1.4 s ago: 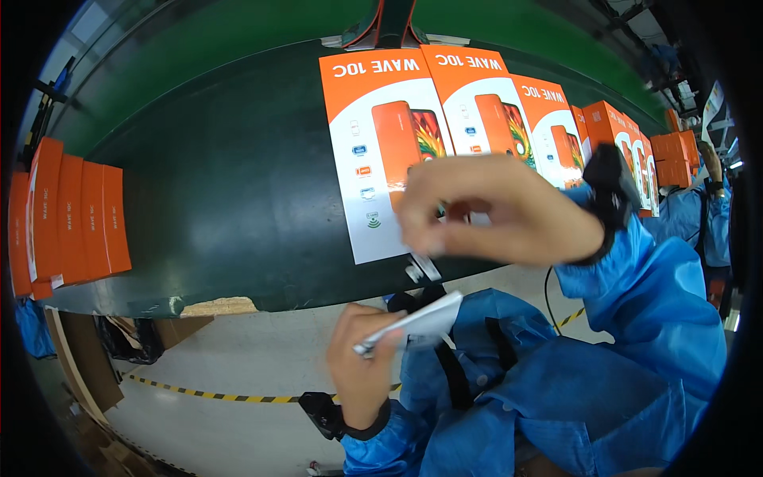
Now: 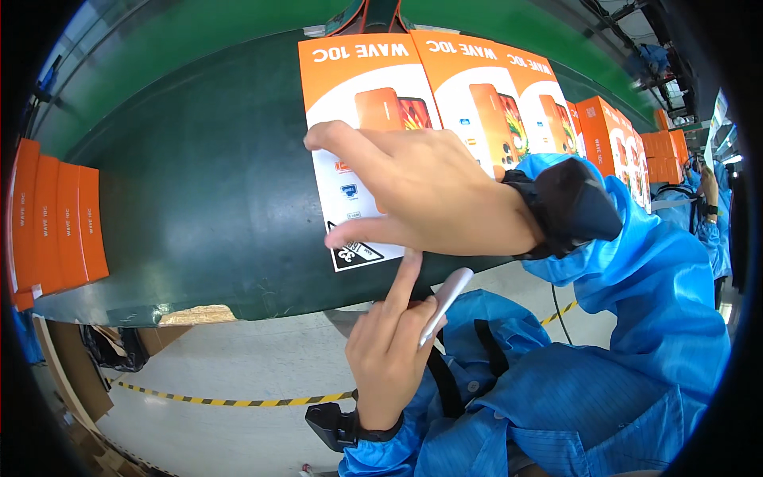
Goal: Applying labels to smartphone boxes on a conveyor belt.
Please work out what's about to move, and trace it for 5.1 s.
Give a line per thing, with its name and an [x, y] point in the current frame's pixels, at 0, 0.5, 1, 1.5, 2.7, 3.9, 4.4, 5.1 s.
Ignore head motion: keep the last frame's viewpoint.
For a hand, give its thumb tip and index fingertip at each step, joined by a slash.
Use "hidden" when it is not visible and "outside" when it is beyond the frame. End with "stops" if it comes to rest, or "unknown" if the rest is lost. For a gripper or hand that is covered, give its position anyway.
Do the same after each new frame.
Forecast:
white sheet of triangular labels: [445, 303] [452, 359] [512, 321] [527, 306] [538, 284] [535, 282] [533, 284] [539, 290]
black triangular label: hidden hidden hidden [555, 220] [483, 219] [480, 218] [471, 214] [475, 213]
left hand: [443, 314]/[423, 307] [380, 342]/[386, 329] [443, 308]/[430, 311] [491, 290]/[469, 294] [525, 269]/[505, 278] [529, 266]/[502, 284] [517, 268]/[501, 277] [519, 271]/[496, 281]
right hand: [343, 227]/[332, 157] [419, 334]/[409, 322] [509, 295]/[504, 265] [551, 210]/[545, 207] [472, 212]/[467, 198] [470, 210]/[467, 199] [468, 224]/[461, 196] [474, 212]/[473, 156]

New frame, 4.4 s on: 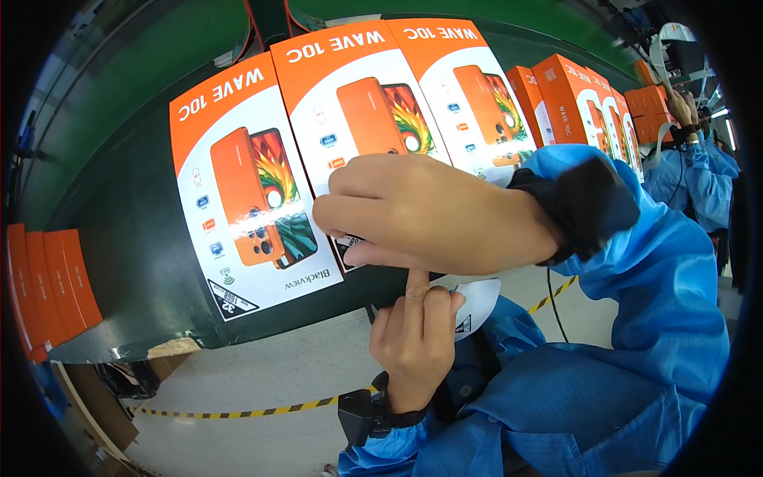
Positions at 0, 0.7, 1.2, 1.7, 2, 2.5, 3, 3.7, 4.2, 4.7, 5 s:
white sheet of triangular labels: [473, 306] [477, 316] [458, 330] [475, 340] [505, 352] [509, 328] [536, 248] [516, 244] [510, 242] [238, 280] [284, 348]
row of three orange phone boxes: [360, 129] [360, 129] [360, 129] [360, 129] [360, 129] [360, 129] [360, 129] [360, 129] [360, 129] [359, 136] [428, 126]
black triangular label: [229, 302] [229, 302] [229, 302] [229, 302] [229, 302] [229, 302] [229, 302] [229, 302] [229, 302] [328, 295] [409, 285]
black triangular label: [349, 250] [354, 249] [354, 249] [354, 249] [354, 249] [354, 249] [354, 249] [354, 249] [354, 249] [343, 252] [504, 220]
black triangular label: hidden hidden hidden hidden hidden [539, 255] [549, 187] [522, 182] [508, 172] [511, 191] [611, 174]
left hand: [450, 289]/[433, 299] [442, 299]/[424, 307] [392, 342]/[394, 341] [446, 349]/[410, 333] [491, 331]/[455, 320] [468, 302]/[447, 309] [524, 264]/[526, 252] [510, 262]/[509, 245] [506, 261]/[503, 249] [173, 255]/[180, 228] [203, 296]/[205, 255]
right hand: [355, 259]/[340, 229] [379, 235]/[357, 174] [480, 328]/[457, 280] [499, 350]/[470, 293] [507, 343]/[487, 320] [522, 295]/[526, 277] [486, 202]/[488, 190] [472, 197]/[473, 190] [458, 196]/[457, 137] [489, 128]/[492, 81] [567, 135]/[574, 71]

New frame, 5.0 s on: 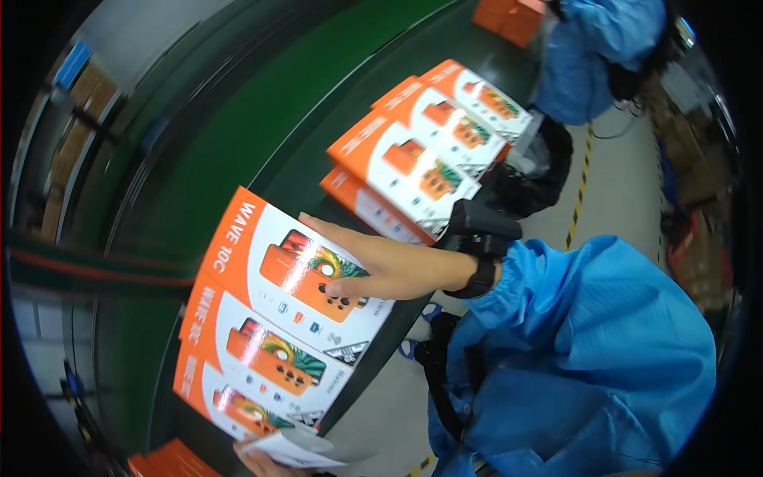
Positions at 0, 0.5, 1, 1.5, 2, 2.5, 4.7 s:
white sheet of triangular labels: [298, 451] [442, 207] [402, 363] [362, 426] [346, 408] [345, 404] [350, 409]
row of three orange phone boxes: [268, 346] [441, 108] [428, 107] stops
black triangular label: [305, 419] [352, 344] [423, 219] hidden hidden hidden hidden
black triangular label: [347, 353] [475, 156] [468, 163] hidden hidden hidden hidden
black triangular label: [401, 265] [521, 111] [506, 125] hidden hidden hidden hidden
black triangular label: hidden hidden hidden [306, 430] [275, 428] stops
left hand: [249, 446]/[245, 429] [381, 183]/[377, 167] [347, 353]/[354, 344] [315, 430]/[335, 420] [327, 406]/[332, 408] [334, 402]/[335, 407] [338, 399]/[337, 408]
right hand: [333, 287]/[312, 210] [499, 79]/[486, 59] [384, 348]/[364, 329] [308, 424]/[311, 422] [273, 422]/[272, 418] [272, 418]/[271, 416] [282, 419]/[266, 417]

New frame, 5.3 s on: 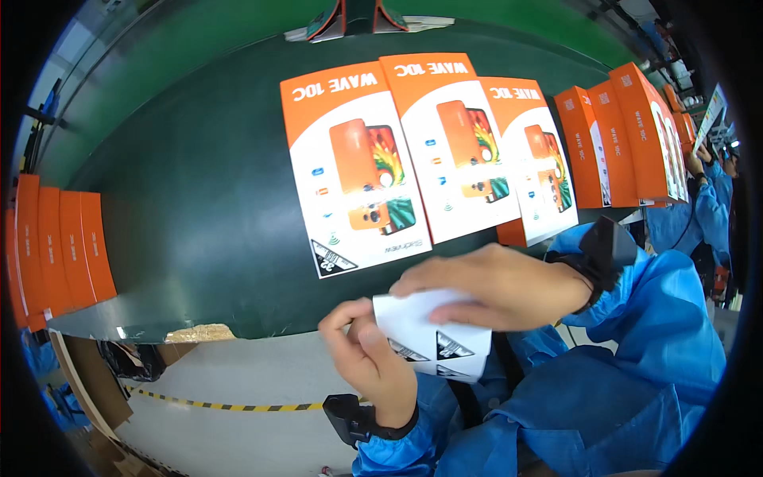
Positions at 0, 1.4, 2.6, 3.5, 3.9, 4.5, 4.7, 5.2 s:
white sheet of triangular labels: [432, 334] [515, 333] [516, 273] [507, 275] [505, 279] [514, 298] [492, 329] [538, 324]
black triangular label: hidden [506, 297] [445, 232] [444, 234] [442, 235] [441, 226] stops
left hand: [366, 322]/[371, 311] [472, 311]/[451, 322] [502, 284]/[489, 284] [490, 282]/[485, 278] [490, 284]/[483, 278] [497, 287]/[484, 283] [456, 299]/[443, 300] [465, 278]/[471, 299]
right hand: [443, 319]/[410, 284] [512, 306]/[506, 278] [439, 221]/[442, 213] [440, 223]/[437, 215] [438, 225]/[436, 216] [421, 192]/[429, 148] [474, 286]/[471, 259] [525, 295]/[528, 286]

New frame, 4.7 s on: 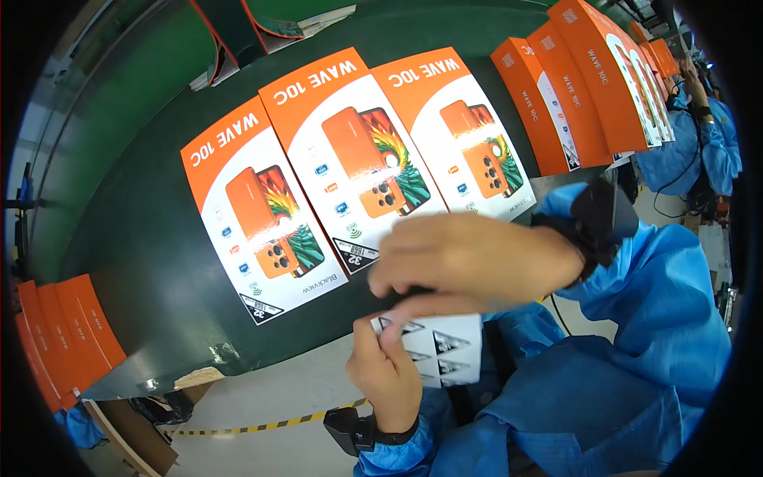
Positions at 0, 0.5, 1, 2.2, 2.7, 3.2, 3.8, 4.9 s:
white sheet of triangular labels: [435, 347] [485, 339] [541, 270] [526, 280] [542, 291] [260, 298] [519, 452] hidden
row of three orange phone boxes: [352, 161] [352, 161] [352, 161] [352, 161] [352, 161] [340, 162] [675, 103] [664, 82]
black triangular label: [354, 254] [354, 254] [354, 254] [354, 254] [354, 254] [338, 260] hidden [555, 164]
black triangular label: hidden [426, 310] [464, 241] [460, 244] [469, 230] [426, 207] [669, 232] [610, 148]
left hand: [395, 318]/[387, 317] [391, 301]/[414, 314] [531, 273]/[514, 281] [516, 267]/[501, 267] [508, 280]/[491, 293] [218, 243]/[236, 224] [497, 372]/[451, 172] [512, 74]/[514, 83]
right hand: [399, 310]/[391, 282] [456, 316]/[453, 309] [474, 235]/[478, 224] [471, 238]/[469, 226] [442, 175]/[443, 126] [469, 114]/[462, 79] [714, 143]/[688, 75] [622, 99]/[605, 94]

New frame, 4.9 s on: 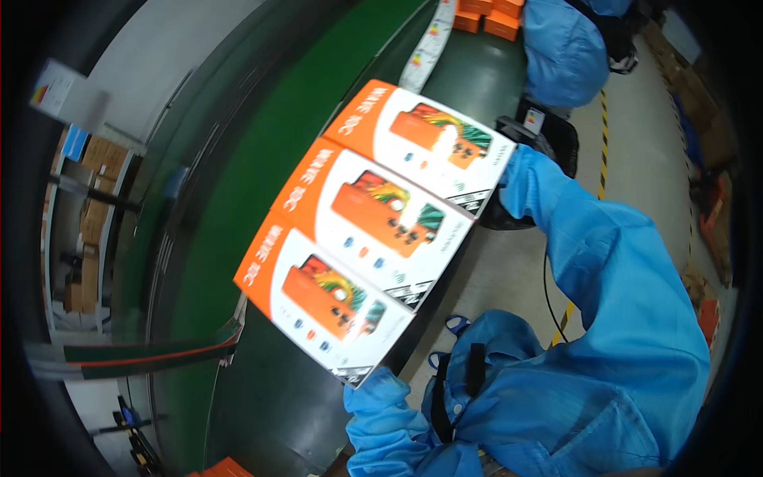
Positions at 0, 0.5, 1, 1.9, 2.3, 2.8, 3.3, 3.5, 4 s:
white sheet of triangular labels: hidden [326, 326] outside outside outside outside outside outside outside
stack of orange phone boxes: outside outside outside outside outside [283, 432] [284, 399] [266, 415] [260, 412]
left hand: [320, 286]/[338, 267] [304, 326]/[300, 305] outside outside outside [279, 471]/[276, 465] [300, 462]/[296, 454] [286, 475]/[283, 467] outside
right hand: [445, 137]/[430, 147] [505, 82]/[488, 81] [344, 445]/[320, 427] outside/[244, 464] [241, 472]/[243, 457] [291, 417]/[293, 403] [330, 375]/[326, 367] [294, 404]/[296, 390] [260, 442]/[254, 420]

